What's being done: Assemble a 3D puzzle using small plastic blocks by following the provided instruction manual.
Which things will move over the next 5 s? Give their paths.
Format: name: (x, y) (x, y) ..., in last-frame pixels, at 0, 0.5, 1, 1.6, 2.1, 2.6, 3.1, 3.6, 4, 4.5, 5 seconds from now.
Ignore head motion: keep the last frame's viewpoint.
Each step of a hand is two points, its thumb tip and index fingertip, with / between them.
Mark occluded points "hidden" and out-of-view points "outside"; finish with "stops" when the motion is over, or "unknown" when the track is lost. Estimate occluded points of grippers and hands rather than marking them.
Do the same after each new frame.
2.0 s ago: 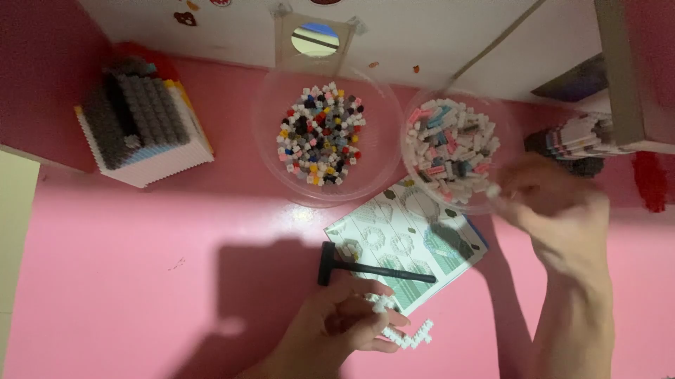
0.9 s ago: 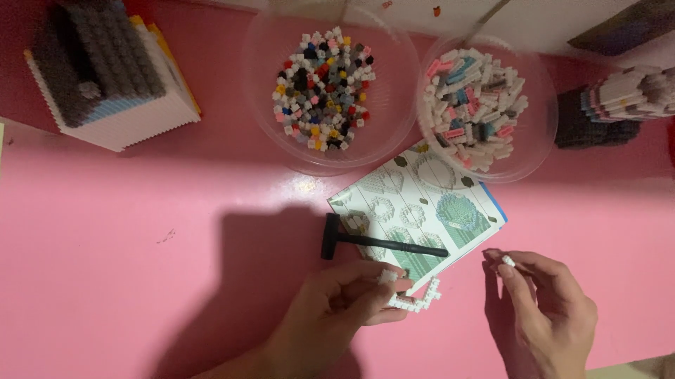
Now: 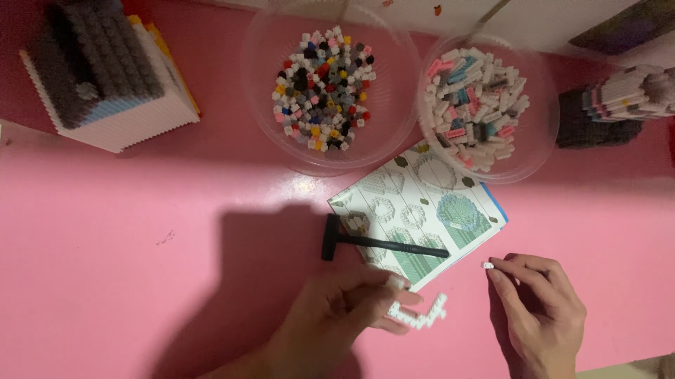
white block ring assembly: (415, 312) (400, 345) (392, 324) (392, 348) (391, 348) (388, 339) (385, 333) (387, 335) (390, 331) (421, 318) (419, 321)
small white brick: (487, 265) (483, 268) (480, 271) (420, 320) (412, 319) (405, 314) (396, 305) (400, 307) (405, 306) hidden hidden
left hand: (392, 293)/(406, 288) (398, 299)/(401, 311) (391, 284)/(408, 302) (401, 306)/(420, 330) (403, 310)/(416, 334) (396, 306)/(402, 339) (393, 298)/(413, 317) (392, 302)/(408, 324) (393, 304)/(418, 305) (411, 325)/(429, 322) (407, 332)/(391, 345)
right hand: (492, 272)/(494, 263) (483, 279)/(483, 259) (483, 274)/(477, 272) (413, 330)/(423, 308) (408, 332)/(412, 310) (409, 332)/(406, 307) (401, 334)/(397, 301) (407, 312)/(395, 297) (402, 316)/(392, 300) (422, 330)/(423, 309) (411, 325)/(405, 311)

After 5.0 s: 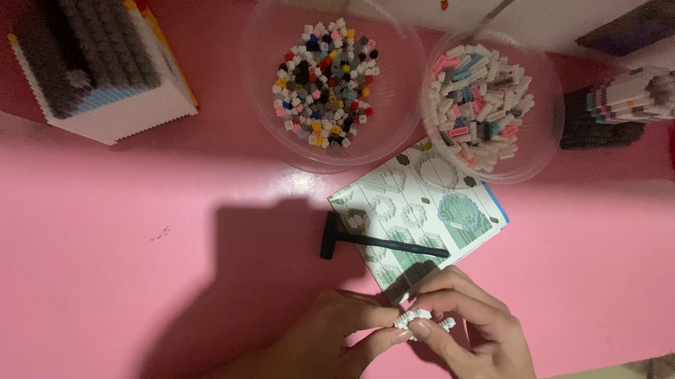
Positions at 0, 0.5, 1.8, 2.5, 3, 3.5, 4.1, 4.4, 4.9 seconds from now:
white block ring assembly: (421, 321) (417, 300) (420, 305) (419, 302) (419, 305) (419, 302) (418, 307) (421, 309) (423, 325)
left hand: (409, 332)/(393, 345) (405, 305)/(412, 317) (406, 321)/(399, 329) (400, 322)/(408, 312) (405, 323)/(411, 317) (402, 320)/(416, 300) (404, 320)/(409, 311) (410, 331)/(415, 317) (410, 317)/(390, 326)
right hand: (413, 324)/(407, 311) (424, 308)/(430, 273) (425, 340)/(429, 302) (401, 357)/(395, 304) (394, 334)/(404, 288) (415, 350)/(418, 289) (407, 342)/(414, 286) (431, 311)/(431, 281) (488, 230)/(482, 224)

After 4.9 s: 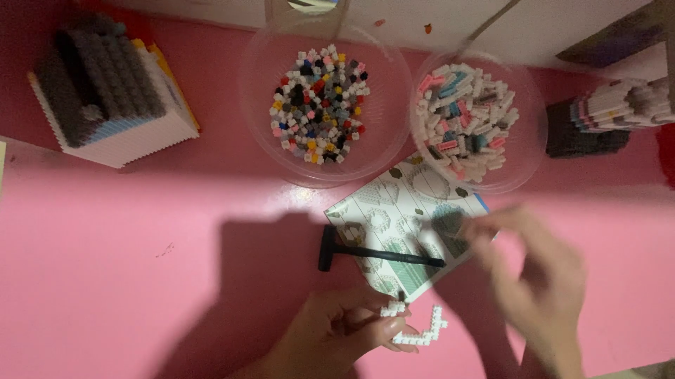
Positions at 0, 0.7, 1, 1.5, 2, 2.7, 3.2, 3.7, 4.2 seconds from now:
white block ring assembly: (415, 327) (415, 318) (414, 320) (414, 326) (414, 327) (410, 326) (407, 326) (405, 325) (402, 323)
small white brick: hidden (474, 112) (511, 226) (470, 294) (470, 290) (416, 301) (411, 299) (407, 297) (404, 298)
left hand: (402, 320)/(383, 329) (396, 313)/(419, 315) (395, 311)/(392, 304) (394, 311)/(417, 317) (394, 314)/(416, 318) (397, 315)/(411, 331) (397, 315)/(396, 339) (393, 313)/(375, 337) (400, 315)/(381, 337)
right hand: (471, 234)/(466, 228) (480, 116)/(478, 115) (512, 238)/(524, 216) (477, 301)/(470, 293) (465, 296)/(474, 281) (418, 310)/(420, 296) (413, 309)/(413, 297) (410, 304)/(409, 294) (407, 306)/(405, 301)

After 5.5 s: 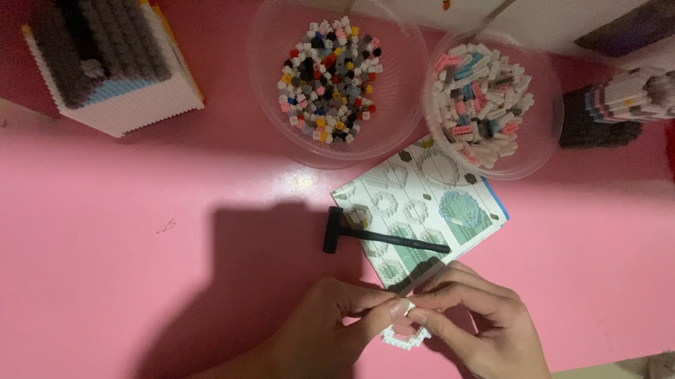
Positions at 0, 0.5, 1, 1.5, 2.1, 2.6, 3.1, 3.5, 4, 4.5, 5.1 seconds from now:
small white brick: hidden hidden hidden hidden hidden hidden hidden (583, 261) (467, 311) (477, 292) (473, 293)
left hand: (407, 307)/(422, 328) (397, 301)/(362, 322) (407, 313)/(401, 338) (399, 304)/(410, 298) (399, 308)/(414, 306) (402, 308)/(410, 317) (399, 306)/(411, 305) (398, 302)/(416, 303) (397, 297)/(411, 299) stops
right hand: (413, 314)/(409, 309) (417, 315)/(421, 305) (404, 333)/(413, 309) (499, 130)/(499, 127) (469, 123)/(472, 103) (468, 123)/(464, 132) (470, 117)/(468, 116) (585, 270)/(589, 262) (456, 327)/(463, 307) (465, 299)/(470, 291) (464, 304)/(470, 284)

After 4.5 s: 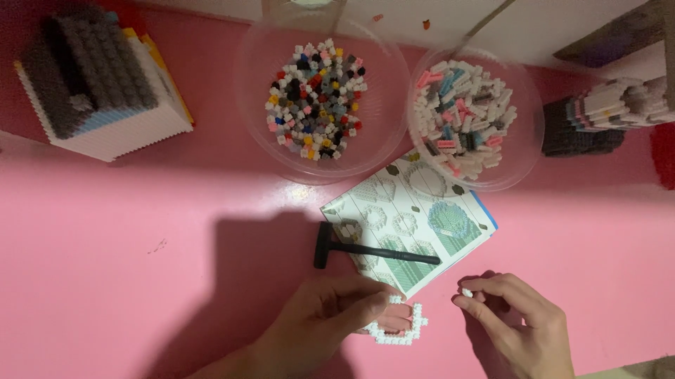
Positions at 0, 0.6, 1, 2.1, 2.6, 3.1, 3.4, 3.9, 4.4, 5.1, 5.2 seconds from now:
white block ring assembly: (397, 322) (397, 323) (397, 325) (389, 329) (389, 331) (386, 331) (385, 332) (392, 331) (390, 331) (398, 326) (396, 324)
small white brick: (466, 293) (463, 294) (461, 292) (400, 307) (399, 309) (396, 309) (396, 310) (407, 311) hidden hidden hidden
left hand: (383, 300)/(399, 298) (383, 300)/(399, 301) (389, 303)/(403, 306) (387, 303)/(405, 328) (388, 310)/(402, 328) (389, 310)/(394, 335) (390, 313)/(406, 325) (389, 307)/(409, 326) (386, 311)/(406, 321) (392, 311)/(407, 311) (393, 308)/(404, 313)
right hand: (455, 301)/(459, 293) (454, 305)/(459, 286) (461, 300)/(462, 289) (402, 315)/(407, 306) (405, 319)/(404, 304) (404, 323)/(406, 310) (402, 322)/(403, 315) (409, 332)/(408, 304) (403, 312)/(403, 317) (401, 173)/(412, 167) (359, 140)/(362, 137)

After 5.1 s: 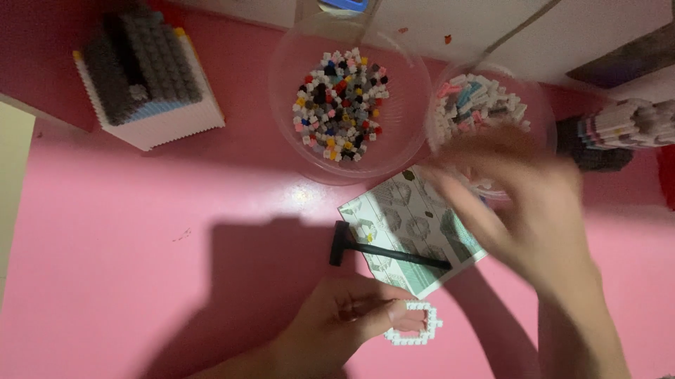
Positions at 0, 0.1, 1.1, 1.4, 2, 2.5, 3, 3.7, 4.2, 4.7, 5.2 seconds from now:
white block ring assembly: (412, 323) (411, 321) (410, 322) (406, 314) (409, 317) (410, 305) (409, 298) (417, 308) (416, 308) (416, 313) (411, 312)
tiny white block: hidden hidden (502, 255) (472, 318) (471, 292) (470, 294) (474, 302) (443, 301) (415, 301) (422, 303) (416, 301)
left hand: (408, 308)/(421, 310) (409, 305)/(418, 312) (394, 298)/(399, 302) (394, 293)/(400, 293) (396, 296)/(412, 295) (395, 299)/(405, 282) (401, 297)/(398, 281) (407, 300)/(432, 302) (403, 302)/(424, 313) (409, 309)/(436, 318) (409, 309)/(434, 314)
right hand: (426, 176)/(436, 171) (386, 144)/(387, 141) (509, 264)/(508, 257) (481, 326)/(474, 324) (480, 299)/(472, 294) (473, 298)/(476, 286) (472, 307)/(480, 297) (419, 304)/(420, 293) (420, 307)/(420, 293) (418, 305)/(433, 302) (417, 305)/(423, 299)

